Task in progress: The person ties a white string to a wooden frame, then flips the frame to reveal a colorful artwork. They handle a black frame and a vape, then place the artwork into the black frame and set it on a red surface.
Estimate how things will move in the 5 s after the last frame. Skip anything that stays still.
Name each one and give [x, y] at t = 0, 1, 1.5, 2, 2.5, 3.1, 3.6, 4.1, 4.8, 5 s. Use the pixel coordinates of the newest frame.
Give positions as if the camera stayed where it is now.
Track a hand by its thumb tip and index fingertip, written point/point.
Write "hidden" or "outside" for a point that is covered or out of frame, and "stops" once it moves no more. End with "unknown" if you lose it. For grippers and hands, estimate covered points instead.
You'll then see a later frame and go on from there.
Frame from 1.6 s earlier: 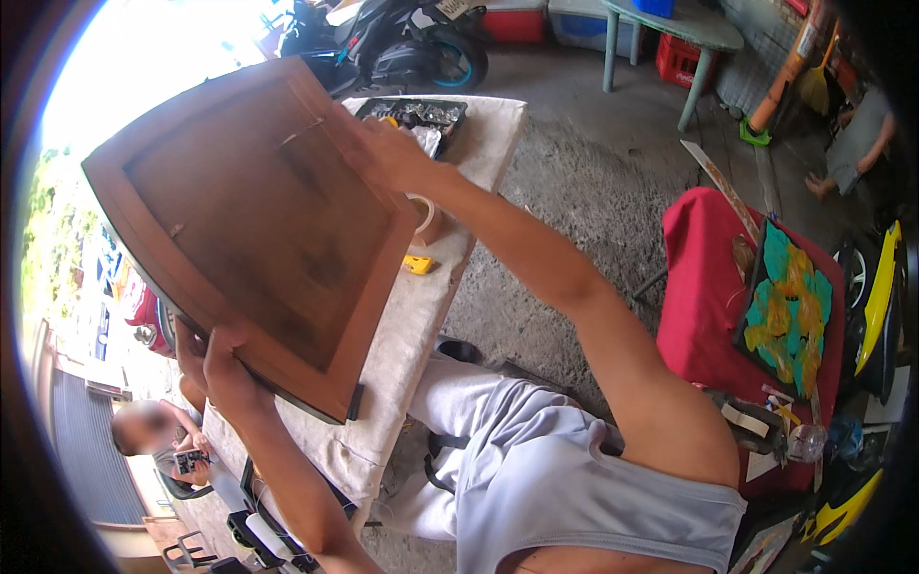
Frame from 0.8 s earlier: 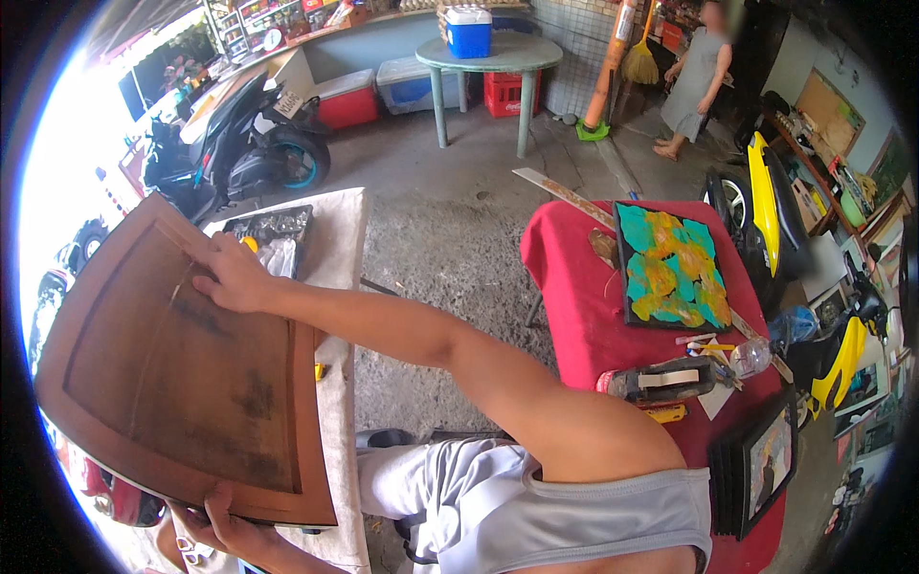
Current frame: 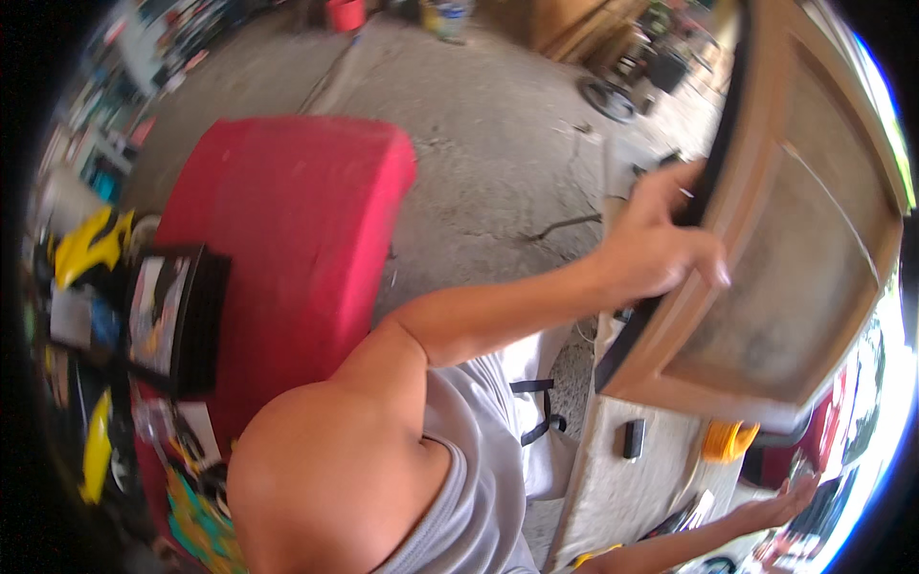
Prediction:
framed orange floral painting with wooden back: [783, 244] [354, 144] [308, 173] [304, 176] [299, 183] [316, 177] [544, 265] stops
black square picture frame: [669, 266] [669, 266] [669, 266] [669, 266] [669, 266] [669, 266] [669, 266] [679, 260] [774, 174] [770, 251]
small black vape: [633, 439] [633, 439] [633, 439] [633, 439] [633, 439] [633, 439] [633, 439] [633, 439] [626, 418] [621, 417]
left hand: [714, 278]/[742, 196] [297, 215]/[329, 200] [235, 250]/[262, 203] [231, 254]/[251, 205] [230, 263]/[236, 213] [221, 270]/[235, 229] [561, 269]/[578, 241] [647, 289]/[650, 271] [773, 183]/[777, 167] [797, 193]/[808, 181]
right hand: [804, 480]/[812, 467] [431, 203]/[442, 156] [341, 228]/[363, 191] [326, 236]/[357, 205] [336, 235]/[365, 200] [335, 254]/[359, 219] [593, 384]/[616, 373] [588, 452]/[596, 452] [612, 422]/[638, 421] [603, 420]/[628, 419]

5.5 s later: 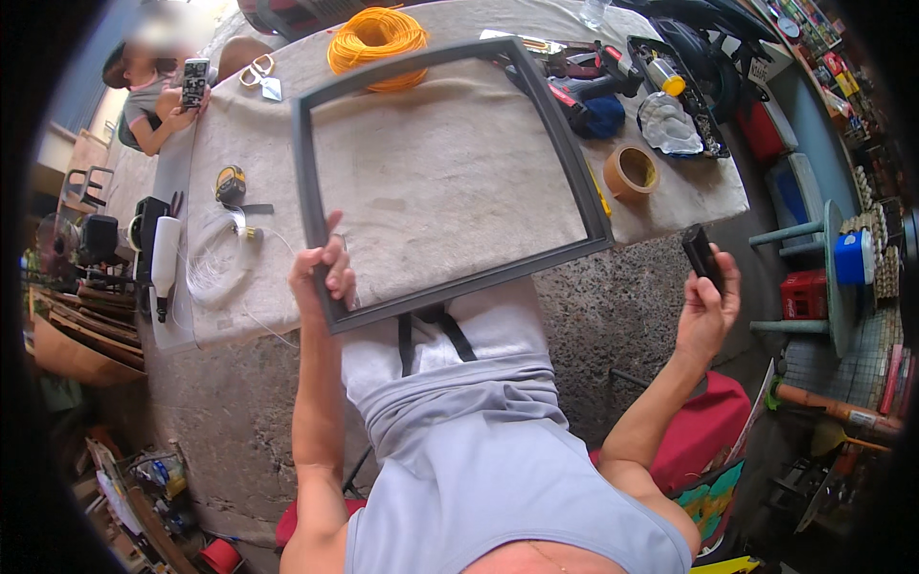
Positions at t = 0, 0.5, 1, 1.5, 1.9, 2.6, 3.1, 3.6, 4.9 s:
black square picture frame: [448, 184] [425, 203] [419, 202] stops
small black vape: [702, 258] [602, 440] [644, 399] [711, 350] [733, 209] [632, 163] stops
left hand: [315, 248]/[337, 212] [330, 256]/[337, 240] [482, 166]/[478, 144] [532, 143]/[536, 143] [586, 313]/[592, 306] [346, 323]/[310, 274] [337, 331]/[333, 325] [308, 327]/[292, 323] [328, 231]/[309, 227]
right hand: [699, 279]/[721, 252] [550, 499]/[679, 452] [611, 511]/[620, 497] [691, 445]/[692, 433] [692, 206]/[728, 187] [617, 178]/[630, 168] [565, 266]/[561, 257] [550, 270]/[555, 274] [527, 279]/[525, 251]

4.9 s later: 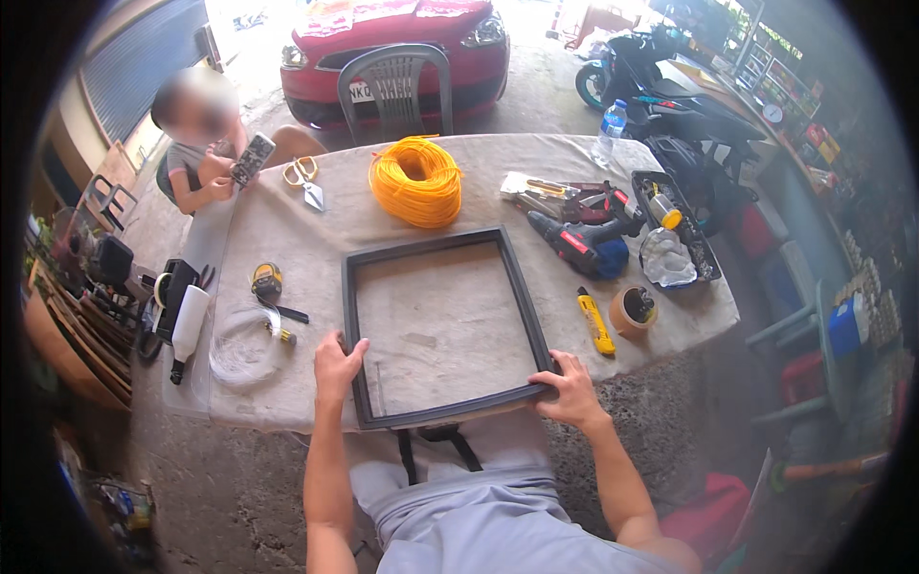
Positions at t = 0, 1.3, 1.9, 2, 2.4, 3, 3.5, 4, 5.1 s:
teal and yellow canvas painting: [717, 555] [717, 555] [717, 555] [717, 555] [717, 555] [726, 573] hidden hidden outside
left hand: [358, 344]/[340, 335] [462, 217]/[447, 174] [370, 370]/[350, 350] [366, 367]/[349, 347] [347, 355]/[335, 342] [350, 362]/[341, 348] [375, 370]/[361, 355] [374, 370]/[361, 356] [364, 365]/[353, 352]
right hand: [537, 403]/[538, 379] [543, 402]/[545, 381] [543, 392]/[547, 372] [537, 392]/[543, 371] [519, 390]/[536, 359] [737, 509]/[740, 510] [741, 470]/[748, 466] [730, 468]/[736, 462] unknown

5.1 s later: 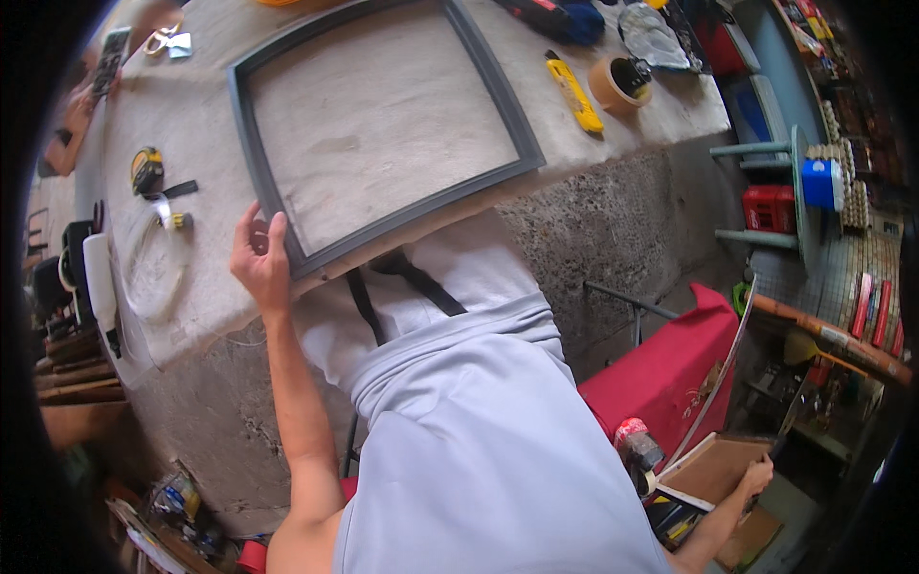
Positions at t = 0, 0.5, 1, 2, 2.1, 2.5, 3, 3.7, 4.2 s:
teal and yellow canvas painting: [718, 471] hidden hidden [358, 130] [356, 124] [362, 101] [368, 103] [362, 107] [365, 113]
left hand: [278, 215]/[261, 204] [272, 216]/[222, 205] [504, 232]/[465, 148] [306, 239]/[292, 232] [298, 233]/[285, 226] [287, 219]/[272, 212] [291, 215]/[270, 195] [292, 194]/[273, 204] [262, 215]/[248, 202]

